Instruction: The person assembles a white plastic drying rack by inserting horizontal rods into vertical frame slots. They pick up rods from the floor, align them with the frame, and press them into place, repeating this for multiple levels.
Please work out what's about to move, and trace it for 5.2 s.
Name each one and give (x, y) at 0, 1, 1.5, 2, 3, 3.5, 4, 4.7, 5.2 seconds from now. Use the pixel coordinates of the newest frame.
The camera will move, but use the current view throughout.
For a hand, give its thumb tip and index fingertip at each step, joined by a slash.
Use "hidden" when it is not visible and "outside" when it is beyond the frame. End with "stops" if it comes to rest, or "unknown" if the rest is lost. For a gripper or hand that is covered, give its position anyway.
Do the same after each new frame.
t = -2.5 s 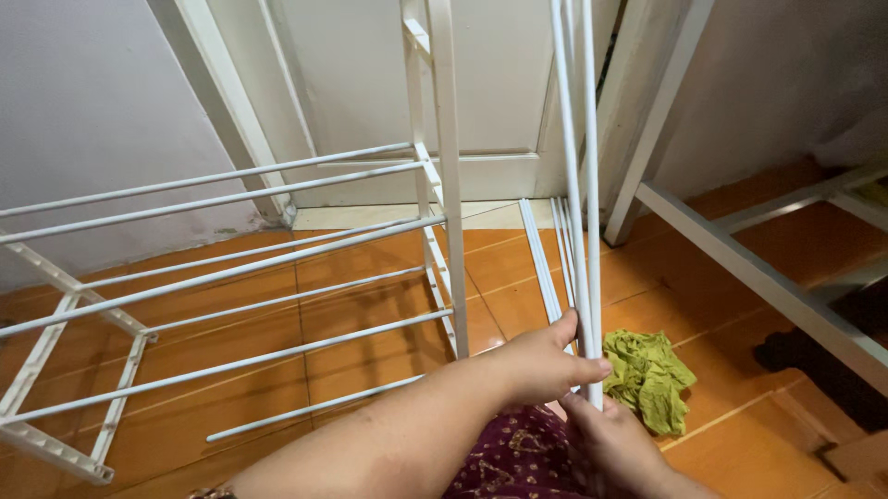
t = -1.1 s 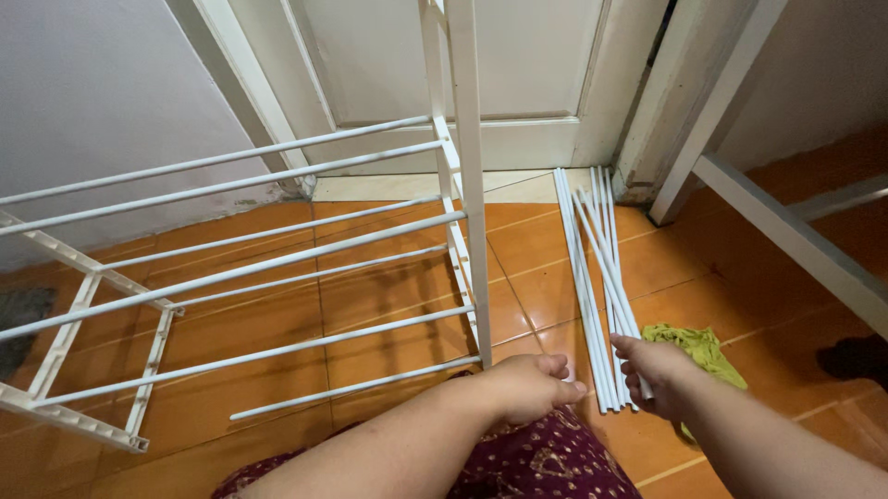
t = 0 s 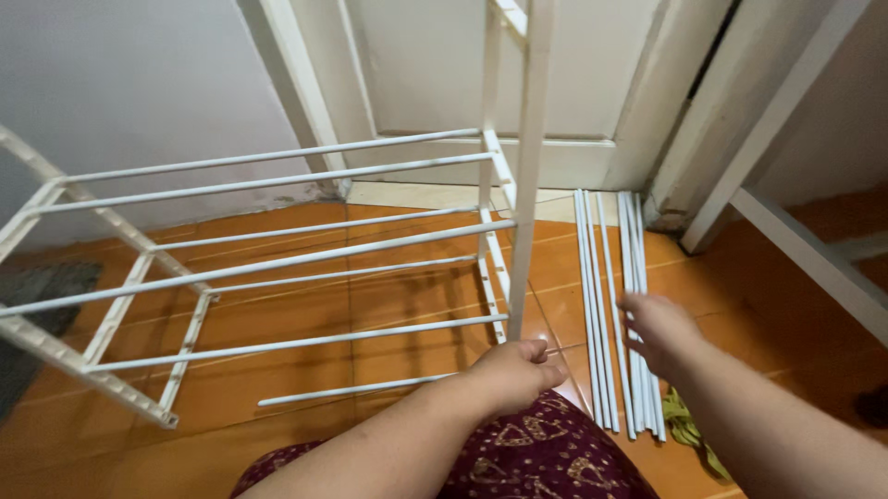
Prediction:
white plastic rack: (298, 229) (268, 245) (293, 236) (273, 241) (285, 241) (289, 243) (284, 241) (280, 246) (295, 241)
white rod: (257, 268) (222, 291) (234, 287) (225, 281) (230, 301) (243, 302) (236, 284) (251, 288) (247, 290)
left hand: (565, 372)/(543, 346) (453, 274)/(457, 254) (481, 254)/(486, 258) (460, 256)/(450, 257) (488, 266)/(496, 263) (499, 251)/(495, 264) (430, 259)/(415, 260) (426, 249)/(417, 258) (489, 249)/(469, 261)
right hand: (623, 297)/(623, 298) (493, 241)/(496, 247) (504, 232)/(503, 248) (511, 233)/(513, 243) (506, 238)/(505, 251) (507, 233)/(508, 251) (521, 224)/(528, 234) (518, 222)/(526, 231) (516, 231)/(526, 238)

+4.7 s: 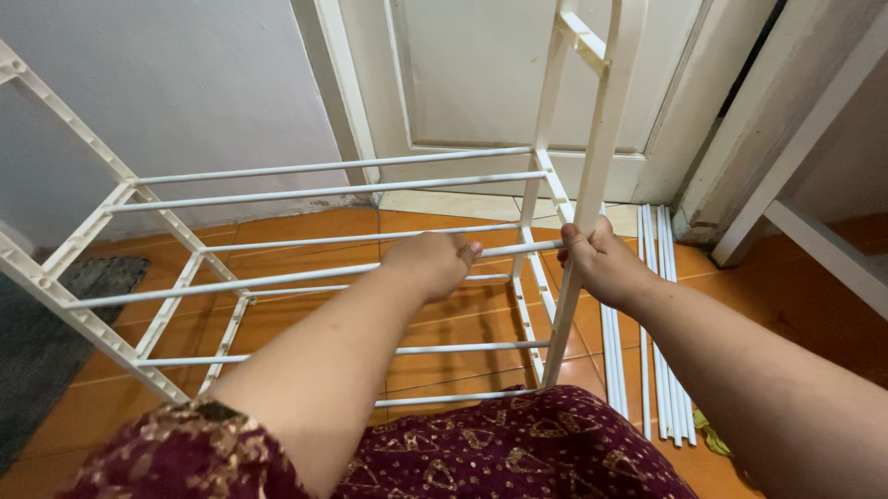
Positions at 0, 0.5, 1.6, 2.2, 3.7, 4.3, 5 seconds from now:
white rod: (319, 273) (319, 274) (317, 283) (327, 288) (318, 281) (325, 293) (321, 283)
left hand: (478, 246)/(466, 255) (541, 247)/(517, 260) (552, 251)/(534, 266) (547, 245)/(527, 264) (543, 262)/(525, 257) (547, 244)/(529, 266) (557, 260)/(542, 260)
right hand: (566, 224)/(571, 234) (565, 233)/(572, 241) (557, 237)/(554, 247) (550, 240)/(556, 248) (559, 235)/(565, 243) (555, 238)/(561, 244) (562, 237)/(561, 249)

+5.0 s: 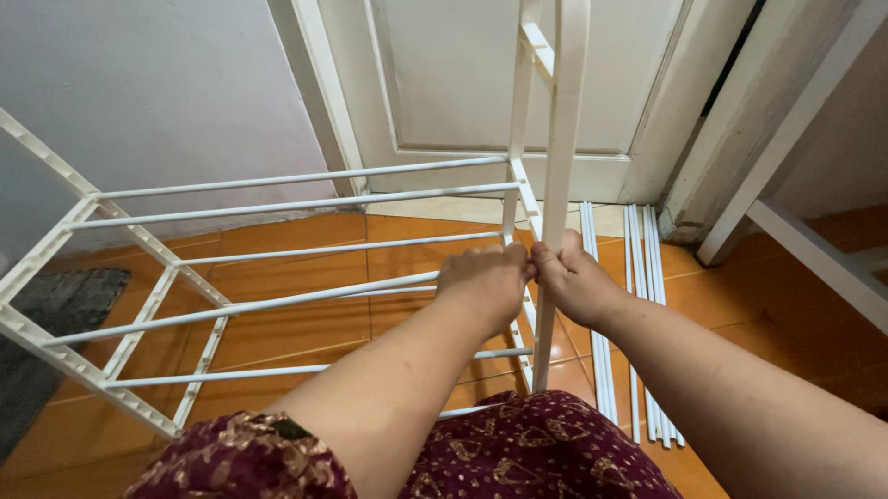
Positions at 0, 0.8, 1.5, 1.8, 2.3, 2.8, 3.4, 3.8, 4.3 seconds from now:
white rod: (294, 299) (297, 304) (300, 305) (308, 308) (300, 300) (304, 306) (298, 297) (304, 298) (310, 314)
left hand: (529, 270)/(515, 269) (519, 260)/(514, 273) (511, 265)/(499, 276) (516, 262)/(504, 275) (518, 272)/(520, 262) (526, 260)/(525, 271) (517, 285)/(518, 250) (525, 264)/(506, 272) (532, 249)/(499, 284)

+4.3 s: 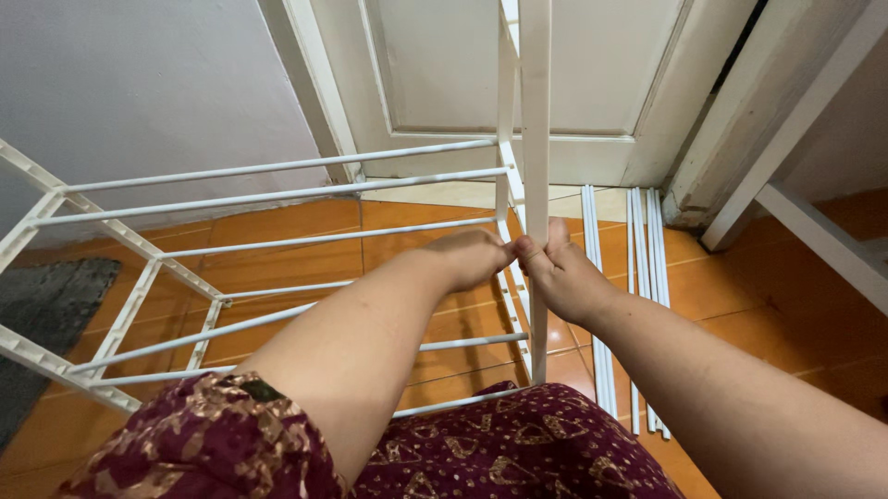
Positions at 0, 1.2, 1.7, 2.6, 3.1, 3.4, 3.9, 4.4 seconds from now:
white rod: (298, 310) (293, 306) (270, 299) (263, 338) (282, 307) (280, 309) (289, 318) (115, 423)
left hand: (527, 240)/(494, 276) (528, 254)/(507, 269) (507, 258)/(500, 264) (517, 263)/(520, 272) (511, 266)/(510, 253) (514, 265)/(506, 259) (519, 251)/(513, 267) (507, 263)/(503, 281)

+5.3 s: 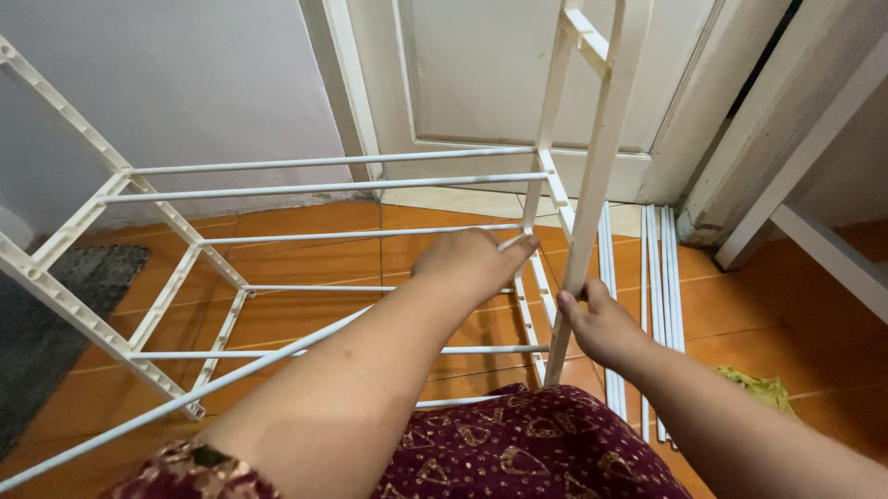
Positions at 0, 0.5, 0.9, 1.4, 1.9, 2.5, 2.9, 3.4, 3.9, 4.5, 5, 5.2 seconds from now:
white plastic rack: (347, 233) (341, 233) (341, 233) (341, 233) (341, 233) (341, 233) (341, 233) (332, 235) (349, 225) (300, 223) (316, 223) (339, 219)
white rod: (271, 359) (357, 409) (544, 382) (613, 342) (617, 344) (663, 333) (661, 378) (661, 378) (661, 378) hidden hidden hidden
left hand: (528, 242)/(492, 269) (557, 334)/(559, 316) (408, 415)/(404, 431) (500, 427)/(504, 443) (574, 414)/(567, 421) (506, 391)/(488, 380) (472, 356)/(442, 336) (440, 357)/(414, 340) (427, 356)/(407, 345) (406, 359)/(392, 343) (396, 366)/(382, 341) (402, 371)/(390, 353)
right hand: (563, 288)/(572, 295) (611, 275)/(590, 298) (840, 282)/(797, 294) (607, 319)/(595, 343) (589, 371)/(579, 388) (678, 417)/(697, 386) (582, 304)/(590, 273) (533, 259)/(535, 227) (525, 249)/(536, 208) (386, 296)/(401, 251) (458, 263)/(466, 204) (520, 250)/(531, 185)

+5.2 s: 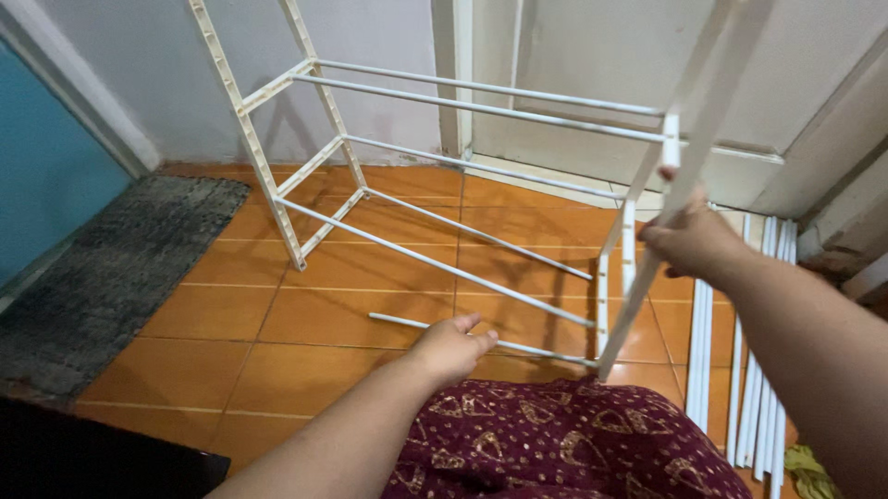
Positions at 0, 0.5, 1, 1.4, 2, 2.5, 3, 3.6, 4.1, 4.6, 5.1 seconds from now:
white plastic rack: (465, 173) (502, 183) (483, 196) (474, 213) (472, 223) (450, 223) (451, 208) (447, 204) (444, 209) (448, 206) (459, 204)
white rod: (499, 345) (499, 345) (499, 345) (499, 345) (499, 345) (499, 345) (499, 345) (423, 335) (415, 337) (421, 369) (461, 371)
left hand: (494, 339)/(477, 319) (511, 345)/(495, 330) (506, 361)/(491, 347) (508, 366)/(489, 350) (497, 370)/(483, 349) (553, 362)/(546, 340) (524, 352)/(515, 332) (530, 383)/(525, 376) (535, 385)/(531, 382) (567, 391)/(564, 398) (529, 384)/(517, 383)
right hand: (647, 237)/(671, 168) (689, 279)/(694, 269) (669, 282)/(661, 279) (653, 279)/(647, 278) (635, 310)/(629, 333) (568, 324)/(568, 348) (560, 289)/(558, 314) (566, 281)/(563, 309) (556, 362)/(564, 362) (584, 364)/(584, 359) (622, 350)/(622, 356)

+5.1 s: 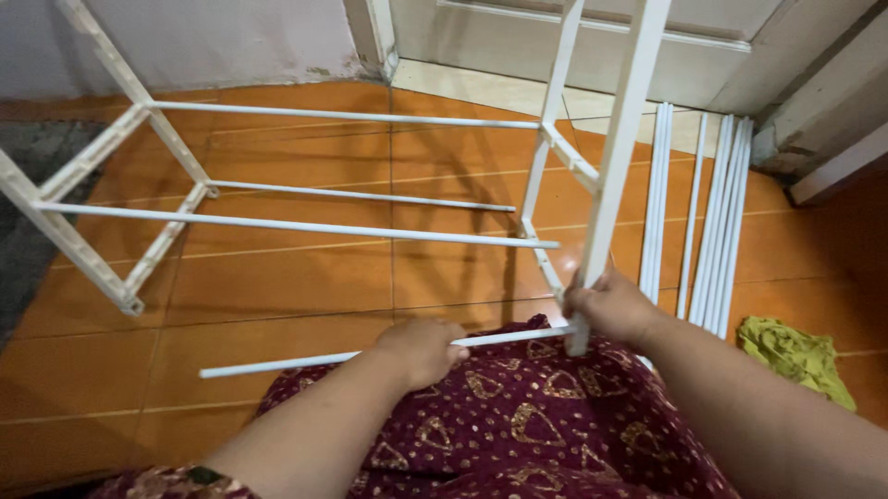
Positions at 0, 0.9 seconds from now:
white plastic rack: (354, 139) (379, 133)
white rod: (382, 352) (435, 364)
left hand: (466, 350)/(455, 347) (444, 359)/(437, 382)
right hand: (569, 299)/(570, 304) (614, 303)/(624, 288)

